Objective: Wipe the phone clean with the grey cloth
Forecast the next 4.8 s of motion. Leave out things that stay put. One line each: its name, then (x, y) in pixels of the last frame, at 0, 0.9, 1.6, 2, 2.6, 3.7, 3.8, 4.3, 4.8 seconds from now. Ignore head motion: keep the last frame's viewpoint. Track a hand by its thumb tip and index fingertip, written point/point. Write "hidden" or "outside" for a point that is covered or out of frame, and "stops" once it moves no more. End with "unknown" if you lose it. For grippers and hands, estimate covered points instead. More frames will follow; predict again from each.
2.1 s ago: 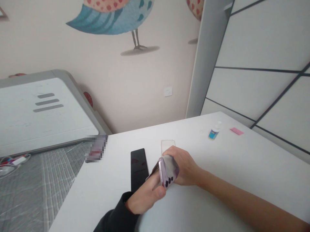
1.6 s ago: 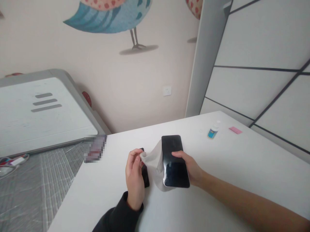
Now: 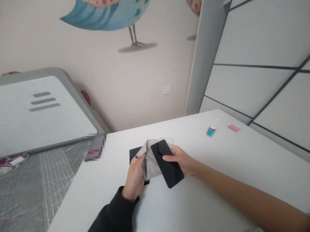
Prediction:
lilac smartphone: (167, 164) (164, 163) (163, 166) (162, 158) (162, 160) (164, 161) (165, 162) (164, 165) (163, 163)
grey cloth: (150, 160) (151, 154) (155, 167) (151, 165) (153, 171) (153, 170) (153, 169) (150, 169) (151, 167)
left hand: (148, 149)/(149, 148) (128, 163)/(155, 155) (152, 156)/(159, 154) (143, 151)/(145, 144) (150, 161)/(144, 138) (155, 159)/(153, 147) (154, 155)/(148, 146) (143, 150)/(131, 151) (148, 150)/(149, 149)
right hand: (162, 159)/(159, 152) (158, 157)/(166, 161) (158, 167)/(158, 169) (159, 154)/(164, 158) (160, 153)/(169, 159) (162, 153)/(171, 159) (163, 152)/(171, 158) (160, 155)/(169, 162) (164, 152)/(170, 159)

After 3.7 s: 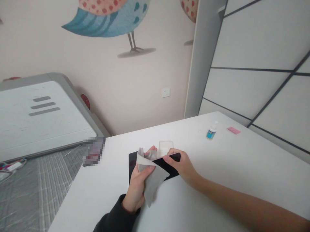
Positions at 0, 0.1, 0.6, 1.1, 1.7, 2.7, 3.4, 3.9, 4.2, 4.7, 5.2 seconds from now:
lilac smartphone: (164, 166) (165, 166) (165, 170) (164, 167) (167, 160) (165, 161) (166, 163) (169, 161) (171, 161) stops
grey cloth: (153, 175) (153, 174) (150, 173) (151, 171) (154, 160) (151, 164) (152, 165) (155, 163) stops
left hand: (155, 163)/(153, 150) (154, 160)/(148, 150) (143, 154)/(130, 155) (147, 154)/(149, 153) (148, 155)/(143, 157) (153, 158)/(157, 158) (156, 162)/(157, 165) (151, 156)/(157, 158) (154, 156)/(155, 166) (153, 155)/(154, 165) (153, 156)/(152, 164)
right hand: (162, 157)/(171, 163) (163, 156)/(171, 162) (160, 159)/(170, 166) (163, 156)/(170, 163) (166, 149)/(172, 157) (165, 151)/(172, 157) (165, 153)/(173, 160) (166, 149)/(174, 157) (166, 150)/(174, 158) (166, 148)/(173, 157) (165, 150)/(172, 158)

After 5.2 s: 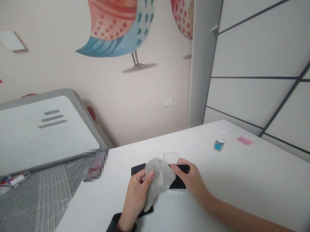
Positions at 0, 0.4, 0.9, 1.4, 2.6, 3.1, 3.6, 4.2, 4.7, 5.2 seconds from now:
lilac smartphone: (178, 178) (176, 175) (178, 177) (170, 169) (177, 171) (182, 171) (186, 170) (178, 168) (186, 184) (183, 186)
grey cloth: (159, 178) (159, 178) (161, 178) (156, 171) (171, 192) (192, 197) (196, 205) (190, 196) (183, 197) (184, 194)
left hand: (157, 171)/(156, 180) (159, 173)/(161, 175) (160, 176)/(163, 178) (156, 173)/(156, 180) (166, 197)/(180, 179) (188, 191)/(182, 169) (189, 195)/(185, 172) (178, 178)/(192, 178) (184, 185)/(186, 187) (184, 182)/(179, 170)
right hand: (170, 164)/(178, 173) (172, 161)/(181, 171) (171, 161)/(180, 172) (173, 155)/(167, 166) (174, 160)/(164, 168) (181, 174)/(168, 166) (186, 163)/(178, 154) (168, 164)/(169, 164) (173, 161)/(166, 161) (177, 157)/(173, 169)

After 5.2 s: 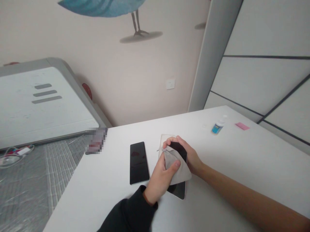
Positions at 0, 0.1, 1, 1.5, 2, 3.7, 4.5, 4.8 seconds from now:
lilac smartphone: (178, 161) (180, 158) (182, 173) (169, 161) (163, 140) (155, 148) (158, 144) (158, 145)
grey cloth: (178, 168) (178, 168) (182, 173) (167, 157) (153, 148) hidden (145, 146) (144, 147)
left hand: (179, 158)/(175, 148) (173, 154)/(174, 149) (184, 164)/(181, 163) (169, 149)/(170, 155) (151, 140)/(153, 142) unknown
right hand: (175, 136)/(170, 147) (177, 135)/(171, 146) (178, 135)/(172, 146) (170, 140)/(175, 150) (171, 139)/(172, 143) (159, 165)/(154, 142) (161, 159)/(157, 139) (160, 159)/(157, 140)

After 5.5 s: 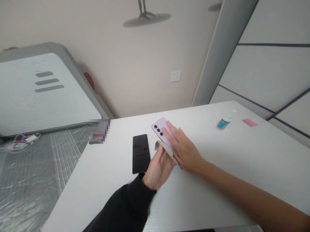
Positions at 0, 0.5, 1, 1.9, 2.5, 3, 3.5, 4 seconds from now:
lilac smartphone: (164, 133) (160, 140) (177, 134) (174, 137) (172, 129) (175, 166) (180, 169) (182, 163)
grey cloth: (165, 150) (155, 148) (171, 142) (169, 140) (192, 153) (169, 139) stops
left hand: (162, 141)/(175, 135) (149, 138)/(162, 131) (189, 163)/(187, 144) (187, 166)/(184, 137) (200, 182)/(202, 158) (176, 148)/(170, 132) (176, 153)/(175, 132) (173, 148)/(173, 128)
right hand: (168, 148)/(161, 131) (159, 158)/(159, 135) (185, 151)/(174, 123) (191, 140)/(162, 131) (183, 127)/(162, 135) (173, 145)/(159, 142) (174, 133)/(155, 138) (169, 136)/(157, 137)

